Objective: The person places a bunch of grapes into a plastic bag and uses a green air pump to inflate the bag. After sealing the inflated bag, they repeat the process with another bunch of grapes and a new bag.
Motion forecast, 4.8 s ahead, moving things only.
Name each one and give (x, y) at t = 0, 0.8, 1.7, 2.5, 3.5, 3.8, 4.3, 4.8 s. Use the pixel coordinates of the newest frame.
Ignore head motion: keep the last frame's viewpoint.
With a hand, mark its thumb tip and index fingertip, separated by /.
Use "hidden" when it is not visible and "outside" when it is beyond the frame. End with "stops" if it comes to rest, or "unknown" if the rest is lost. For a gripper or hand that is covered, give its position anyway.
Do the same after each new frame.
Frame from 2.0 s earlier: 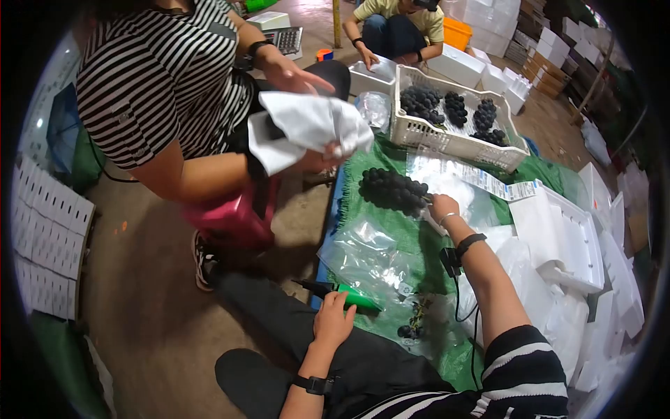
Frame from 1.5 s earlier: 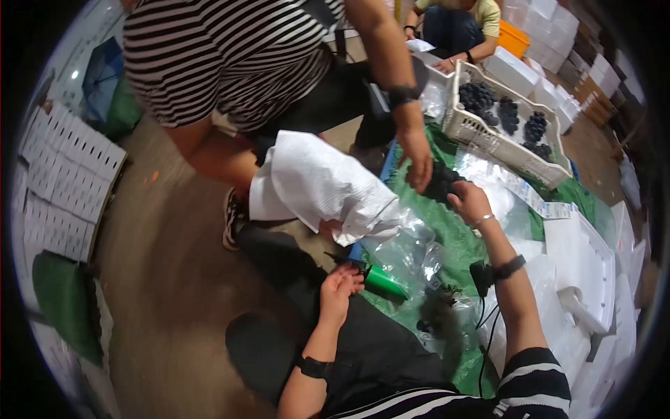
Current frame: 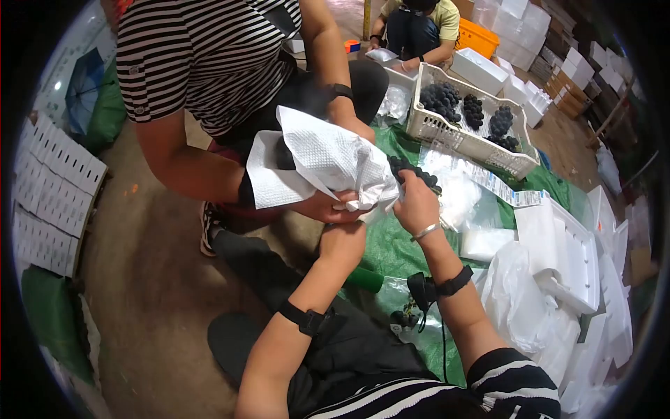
clear plastic bag: (379, 217) (373, 219) (366, 204) (367, 202) (365, 212) (394, 192) (367, 212) (354, 214)
left hand: (361, 233)/(356, 236) (334, 235)/(339, 225) (329, 220)/(332, 211) (329, 208)/(336, 202) (328, 185)/(316, 169) (326, 186)/(314, 167) (317, 182)/(307, 164) (309, 183)/(305, 169)
right hand: (398, 192)/(403, 185) (383, 180)/(386, 184) (379, 174)/(383, 176) (376, 163)/(380, 164) (377, 153)/(380, 152) (375, 148)/(376, 151) (372, 155)/(372, 157) (367, 154)/(365, 158)

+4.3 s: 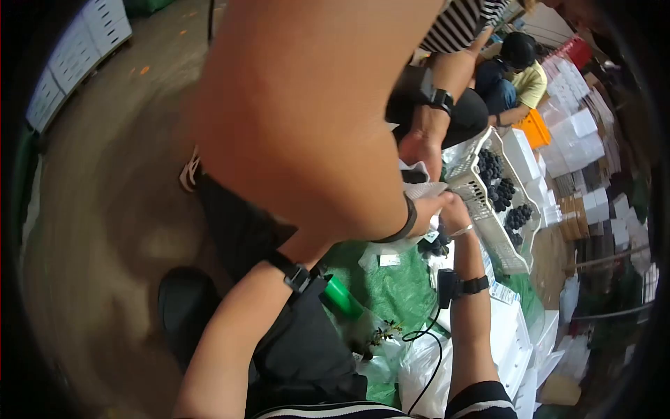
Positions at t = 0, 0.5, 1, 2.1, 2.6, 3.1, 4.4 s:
clear plastic bag: (393, 249) (381, 245) (374, 252) (422, 256) (430, 257) (430, 274) (247, 397)
grape bunch wrapped in white paper: (421, 186) (421, 186) hidden hidden (434, 258) (438, 277) (254, 416)
left hand: (382, 206)/(379, 177) (378, 205)/(380, 186) (360, 222)/(372, 212) (359, 242)/(371, 233) (368, 264)/(376, 257) (381, 247)/(385, 241) (201, 375)/(202, 375)
right hand: (429, 199)/(426, 199) (427, 196)/(422, 198) (425, 208)/(421, 202) (436, 217)/(433, 223) (452, 242)/(447, 243) (474, 254)/(467, 253) (293, 405)/(289, 372)

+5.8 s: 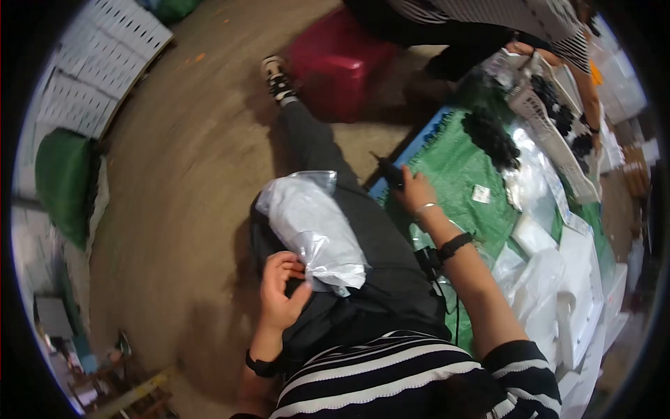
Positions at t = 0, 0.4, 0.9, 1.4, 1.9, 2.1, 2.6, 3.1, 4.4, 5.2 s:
green air pump with black nozzle: (406, 191) (433, 235) (384, 247) (401, 282) (372, 275) (369, 269) (363, 275) (370, 274) (420, 245) (466, 338)
clear plastic bag: (312, 230) (309, 228) (305, 217) (317, 230) (306, 236) (308, 228) (313, 225) (305, 231) (322, 243) (324, 239)
grape bunch wrapped in white paper: (314, 233) (312, 229) (307, 218) (318, 231) (308, 236) (308, 228) (313, 225) (305, 231) (322, 247) (322, 241)
left hand: (310, 282)/(294, 258) (334, 282)/(335, 281) (293, 243)/(314, 261) (319, 262)/(318, 278) (322, 288)/(322, 294) (323, 282)/(327, 279) (320, 281)/(322, 260) (320, 268)/(329, 253) (333, 277)/(349, 266) (333, 272)/(338, 265)
right hand: (398, 192)/(408, 168) (420, 218)/(412, 201) (370, 240)/(359, 216) (392, 270)/(376, 251) (358, 279)/(352, 249) (361, 283)/(360, 245) (363, 289)/(358, 257) (362, 279)/(350, 248) (422, 240)/(398, 217) (460, 333)/(465, 324)

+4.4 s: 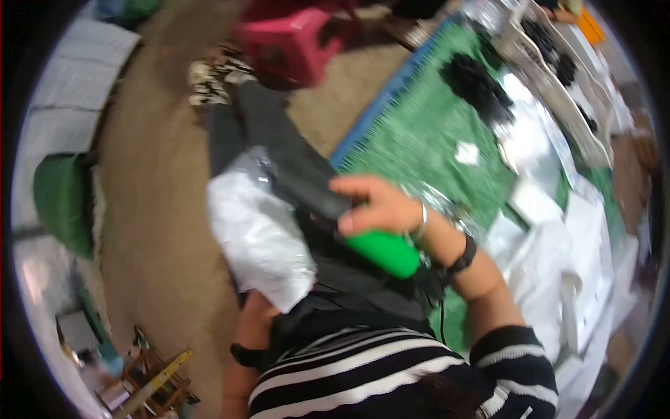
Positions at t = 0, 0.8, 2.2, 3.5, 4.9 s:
green air pump with black nozzle: (356, 233) (458, 316) (319, 261) (366, 310) (419, 323)
clear plastic bag: (260, 233) (267, 226) (245, 209) (254, 224) (274, 221)
grape bunch wrapped in white paper: (260, 237) (265, 228) (247, 210) (254, 227) (276, 223)
left hand: (272, 269)/(294, 253) (279, 261)/(289, 251) (279, 232)/(291, 224) (287, 270)/(295, 269) (316, 252)/(323, 243)
right hand: (346, 231)/(325, 200) (445, 316)/(452, 305) (301, 263)/(289, 237) (337, 303)/(331, 281) (396, 305)/(393, 303)

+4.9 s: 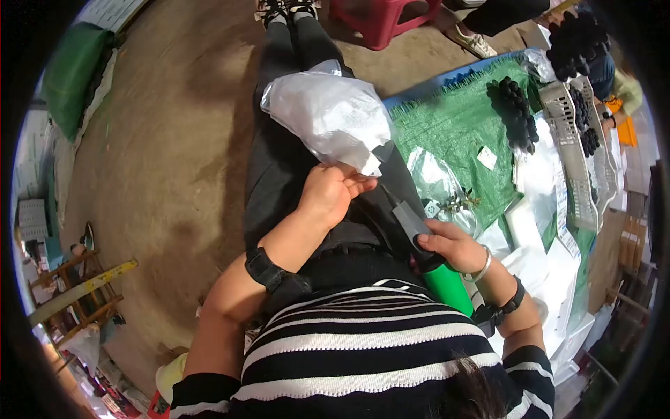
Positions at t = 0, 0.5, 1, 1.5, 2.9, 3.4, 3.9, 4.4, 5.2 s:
green air pump with black nozzle: (434, 267) (424, 260) (415, 257) (409, 257) (407, 257) (412, 260) (409, 261) (406, 258) (400, 243)
clear plastic bag: (329, 115) (330, 118) (326, 123) (332, 128) (326, 130) (326, 130) (326, 129) (327, 130) (329, 123)
grape bunch wrapped in white paper: (330, 117) (330, 120) (325, 126) (331, 131) (324, 133) (325, 133) (326, 132) (326, 133) (329, 126)
left hand: (356, 161)/(365, 156) (355, 161)/(362, 158) (348, 160)/(363, 162) (345, 166)/(356, 163) (346, 175)/(354, 173) (344, 182)/(358, 181) (345, 175)/(361, 176) (353, 179)/(367, 180) (362, 163)/(379, 165)
right hand: (421, 238)/(410, 241) (409, 228)/(404, 236) (395, 219)/(394, 227) (390, 222)/(389, 222) (388, 230)/(381, 229) (388, 224)/(384, 230) (385, 225)/(401, 220) (387, 225)/(390, 226) (380, 204)/(379, 215)

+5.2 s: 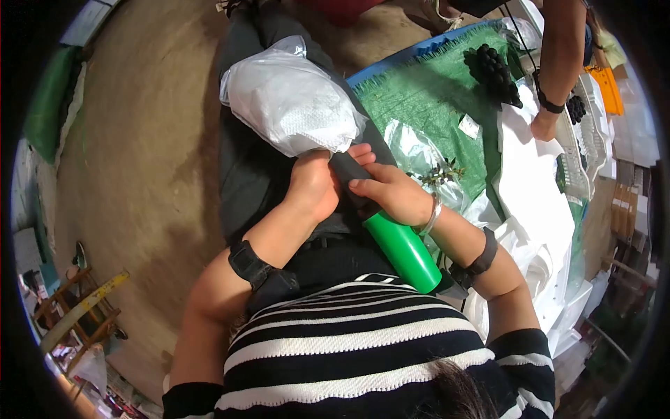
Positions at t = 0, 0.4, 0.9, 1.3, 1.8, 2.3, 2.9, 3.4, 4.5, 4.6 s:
green air pump with black nozzle: (380, 222) (376, 225) (377, 230) (378, 219) (372, 214) (392, 236) (385, 226) (384, 225) (358, 206) (379, 224)
clear plastic bag: (292, 102) (287, 105) (290, 106) (288, 107) (282, 107) (283, 108) (283, 105) (284, 109) (276, 105) (274, 103)
grape bunch wrapped in white paper: (292, 105) (288, 107) (290, 109) (288, 109) (283, 110) (284, 110) (283, 107) (284, 112) (278, 106) (276, 105)
left hand: (331, 140)/(351, 140) (325, 147)/(344, 142) (327, 147)/(342, 147) (328, 146)/(343, 150) (327, 141)/(337, 147) (334, 140)/(342, 148) (332, 138)/(341, 144) (331, 140)/(341, 148) (322, 131)/(333, 142) (326, 132)/(337, 141)
right hand: (354, 182)/(354, 194) (347, 188)/(347, 197) (348, 194)/(347, 192) (391, 220)/(375, 199) (401, 273)/(406, 223) (414, 285)/(421, 239) (406, 281)/(413, 235) (408, 283)/(414, 237) (391, 265)/(394, 218) (406, 278)/(410, 233)

